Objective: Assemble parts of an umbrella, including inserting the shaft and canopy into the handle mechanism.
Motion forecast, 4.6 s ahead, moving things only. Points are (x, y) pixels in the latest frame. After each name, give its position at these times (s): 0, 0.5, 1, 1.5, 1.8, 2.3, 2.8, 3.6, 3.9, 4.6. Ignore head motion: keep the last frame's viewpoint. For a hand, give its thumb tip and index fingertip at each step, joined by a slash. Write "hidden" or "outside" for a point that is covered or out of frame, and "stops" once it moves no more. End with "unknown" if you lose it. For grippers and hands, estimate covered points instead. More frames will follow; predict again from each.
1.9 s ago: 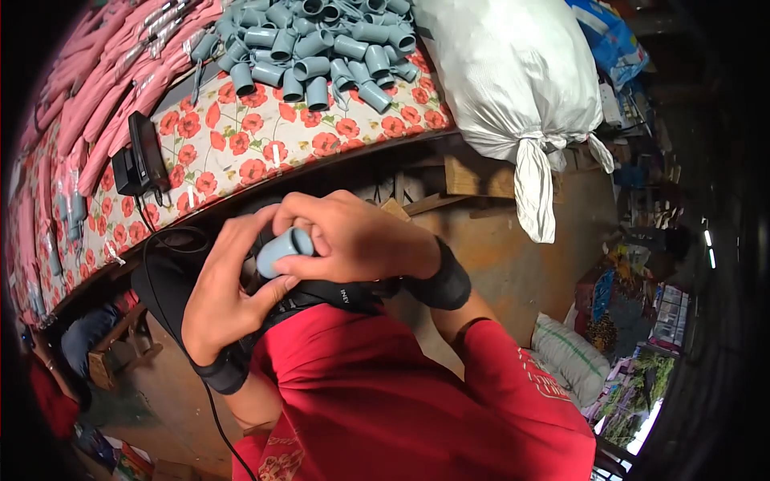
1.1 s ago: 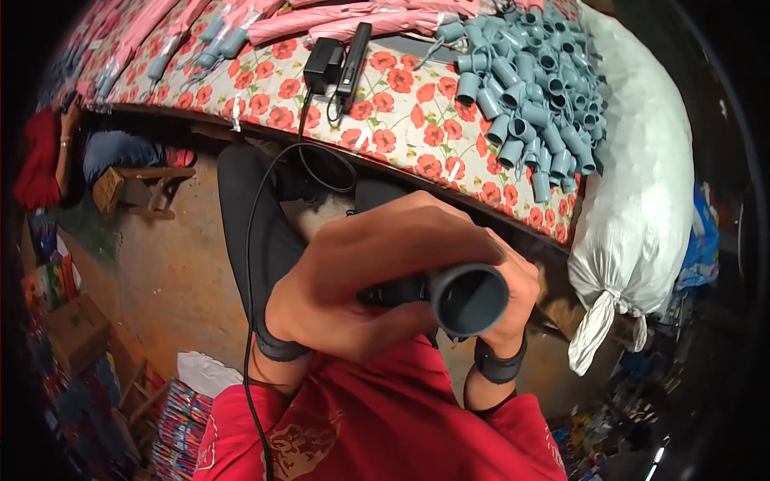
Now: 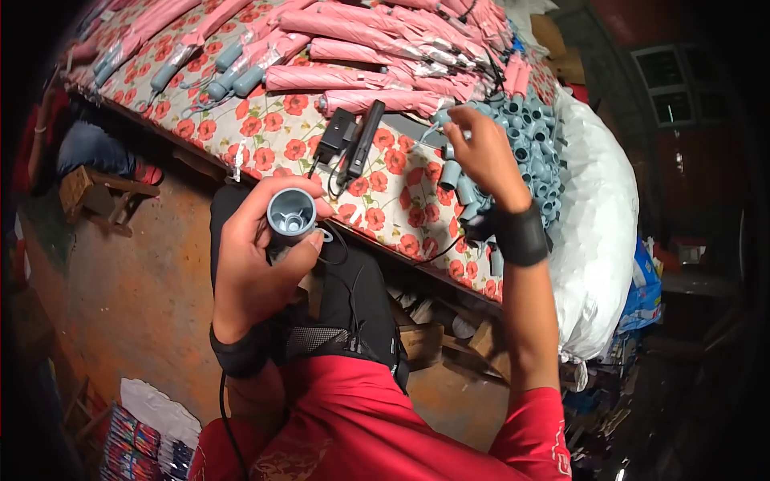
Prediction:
grey-blue plastic umbrella handle: (291, 215) (270, 187) (287, 205) (395, 292) (385, 305) (309, 260) (391, 297) (421, 319) (423, 315) (427, 312)
pink folding umbrella: (379, 103) (375, 100) (545, 69) (549, 215) (483, 211) (335, 139) (472, 173) (648, 376) (646, 369) (639, 361)
left hand: (316, 245)/(316, 190) (288, 214)/(287, 173) (317, 223)/(315, 184) (415, 311)/(408, 283) (425, 327)/(419, 300) (373, 269)/(366, 243) (426, 320)/(425, 291) (424, 332)/(443, 317) (424, 328)/(444, 313) (428, 323)/(449, 310)
right hand: (448, 130)/(451, 120) (394, 104)/(392, 88) (517, 74)/(538, 71) (498, 240)/(516, 212) (481, 313)/(503, 285) (398, 369)/(401, 361) (433, 343)/(439, 312) (468, 341)/(504, 314) (452, 338)/(486, 310) (454, 334)/(482, 312)

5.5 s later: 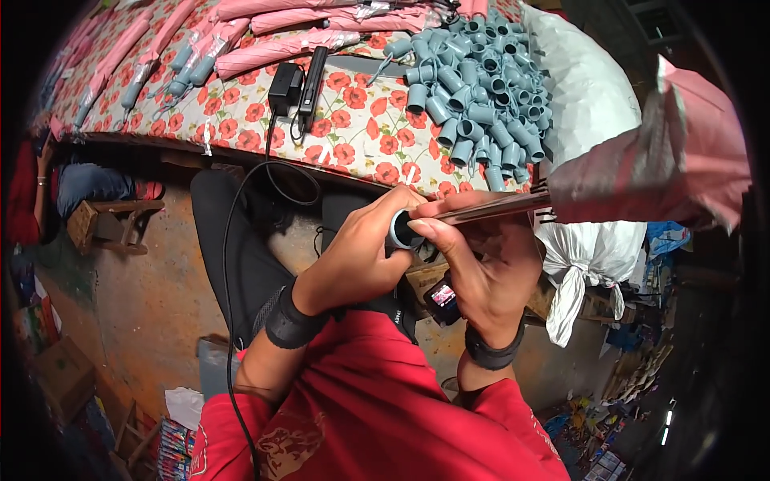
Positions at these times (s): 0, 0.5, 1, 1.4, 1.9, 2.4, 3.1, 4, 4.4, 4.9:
grey-blue plastic umbrella handle: (404, 230) (401, 230) (408, 217) (445, 248) (429, 280) (450, 280) (392, 241) (151, 19) stops
pink folding umbrella: (662, 168) (669, 200) (632, 59) (297, 11) (155, 58) (113, 62) (264, 95) (157, 0) stops
grey-blue plastic umbrella handle: hidden hidden hidden hidden hidden hidden hidden hidden (440, 115) (397, 117)
left hand: (399, 249)/(423, 216) (399, 248)/(423, 219) (417, 242)/(431, 204) (357, 113)/(373, 94) (177, 109)/(243, 116) (125, 111)/(210, 95) (365, 178)/(394, 179) (286, 200)/(299, 189) (334, 125)/(349, 116) (332, 137)/(330, 105)
right hand: (432, 230)/(452, 199) (429, 231)/(450, 202) (404, 216)/(411, 185) (413, 237)/(423, 214) (407, 283)/(407, 248) (444, 268)/(424, 253) (368, 243)/(378, 204) (336, 122)/(338, 111) (417, 115)/(434, 127) (404, 129)/(423, 119)

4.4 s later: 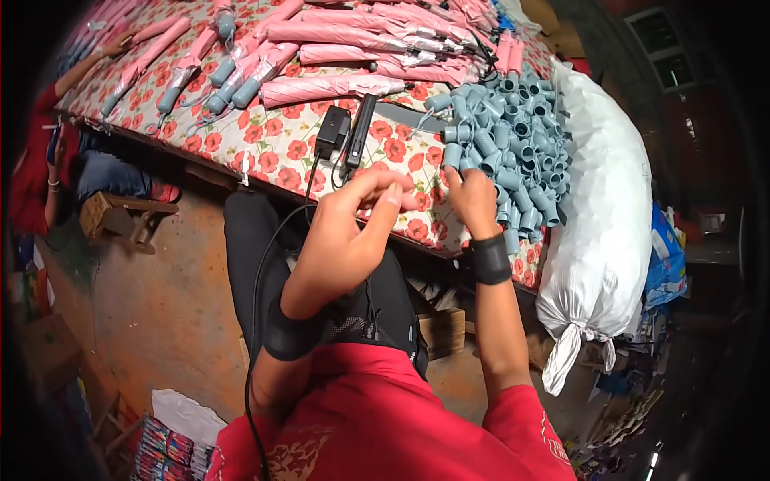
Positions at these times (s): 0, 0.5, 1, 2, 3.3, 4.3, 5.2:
grey-blue plastic umbrella handle: (469, 176) (434, 180) (348, 200) (310, 206) (343, 237) (380, 269) (399, 283)
pink folding umbrella: (328, 88) (328, 88) (328, 88) (334, 31) (287, 102) (616, 70) (683, 214)
left hand: (392, 198)/(404, 189) (383, 203)/(384, 171) (359, 225)/(357, 189) (335, 213)/(320, 199) (380, 225)/(383, 202) (407, 283)/(408, 262) (398, 296)/(419, 271)
right hand: (449, 174)/(462, 186) (441, 193)/(458, 184) (423, 108)/(423, 105) (395, 57)/(396, 77) (399, 226)/(389, 219) (487, 307)/(506, 257) (429, 293)/(452, 265)

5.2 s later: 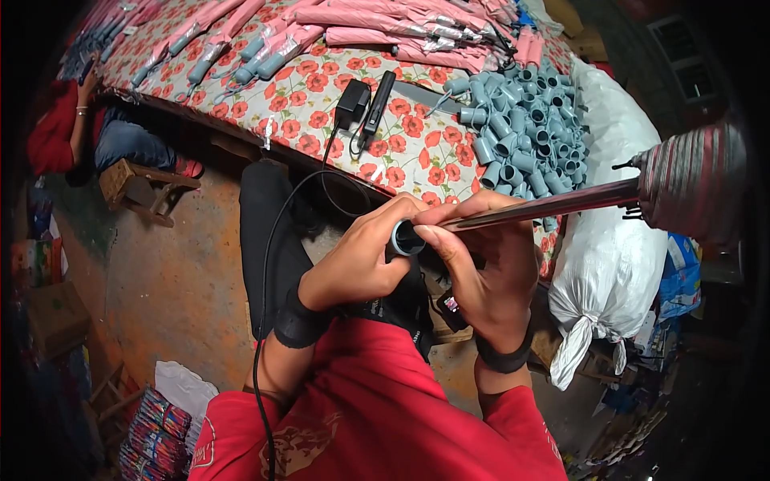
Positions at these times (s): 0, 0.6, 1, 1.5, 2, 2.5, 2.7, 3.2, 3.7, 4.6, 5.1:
grey-blue plastic umbrella handle: (407, 238) (411, 226) (417, 234) (409, 238) (416, 237) (420, 243) (421, 246) (471, 249) (516, 313) (355, 128) (173, 53)
pink folding umbrella: (692, 183) (644, 169) (670, 194) (682, 156) (688, 180) (686, 166) (654, 143) (531, 33) (294, 111) (299, 77) (222, 12)
left hand: (405, 253)/(427, 226) (412, 244)/(433, 217) (426, 242)/(437, 221) (423, 249)/(434, 223) (424, 250)/(438, 222) (422, 259)/(439, 229) (425, 259)/(444, 227) (438, 275)/(458, 227) (366, 141)/(388, 143) (334, 200)/(339, 181) (341, 201)/(353, 190)
right hand: (433, 238)/(455, 205) (445, 227)/(469, 200) (451, 233)/(466, 197) (435, 234)/(460, 203) (441, 239)/(463, 210) (440, 244)/(458, 212) (439, 246)/(457, 210) (442, 252)/(449, 219) (523, 269)/(514, 235) (344, 138)/(345, 130) (398, 139)/(399, 111)

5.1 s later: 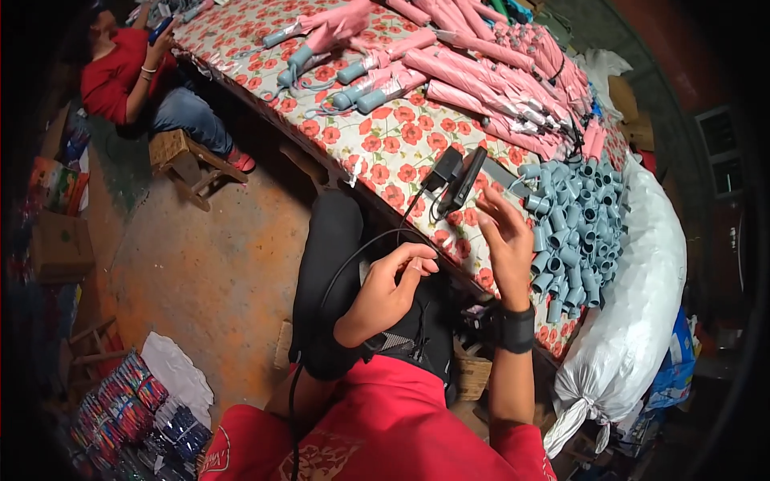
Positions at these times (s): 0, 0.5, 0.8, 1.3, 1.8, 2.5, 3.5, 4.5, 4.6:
grey-blue plastic umbrella handle: (301, 57) (301, 57) (301, 57) (301, 57) (301, 57) (301, 57) (296, 40) hidden hidden
pink folding umbrella: (338, 25) (338, 25) (338, 25) (338, 25) (338, 25) (338, 25) (339, 16) (643, 219) (636, 208)
left hand: (421, 264)/(434, 257) (473, 247)/(487, 242) (468, 255)/(483, 251) (473, 282)/(487, 280) (405, 388)/(411, 379) (186, 198)/(197, 200) (283, 46)/(273, 52) (490, 319)/(501, 300) (477, 321)/(487, 306)
right hand: (482, 219)/(488, 192) (520, 268)/(519, 260) (488, 274)/(485, 266) (433, 313)/(435, 305) (449, 313)/(453, 303) (465, 304)/(468, 296) (455, 305)/(458, 299) (521, 291)/(521, 291) (540, 298)/(555, 286)

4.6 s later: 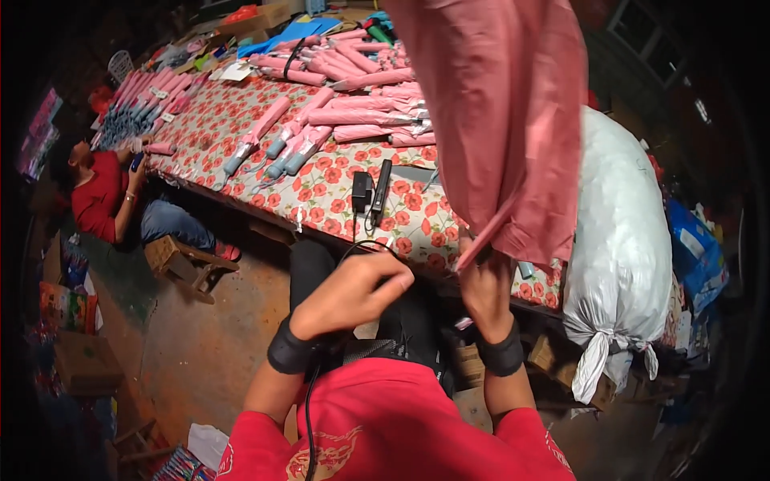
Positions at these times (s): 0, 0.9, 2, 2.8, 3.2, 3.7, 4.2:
grey-blue plastic umbrella handle: hidden (452, 321) (444, 296) (439, 280) (436, 270) (455, 207) (492, 241)
pink folding umbrella: (505, 126) (336, 215) (268, 206) (282, 185) (276, 185) (275, 202) (278, 197)
left hand: (401, 285)/(407, 271) (306, 168)/(329, 142) (313, 211)/(314, 219) (331, 163)/(339, 176) (342, 161)/(352, 172) (362, 158)/(374, 160) (309, 163)/(369, 154)
right hand: (458, 248)/(469, 232) (431, 316)/(422, 287) (444, 289)/(411, 277) (406, 295)/(414, 257) (409, 274)/(416, 244) (401, 260)/(401, 243) (394, 266)/(382, 248)

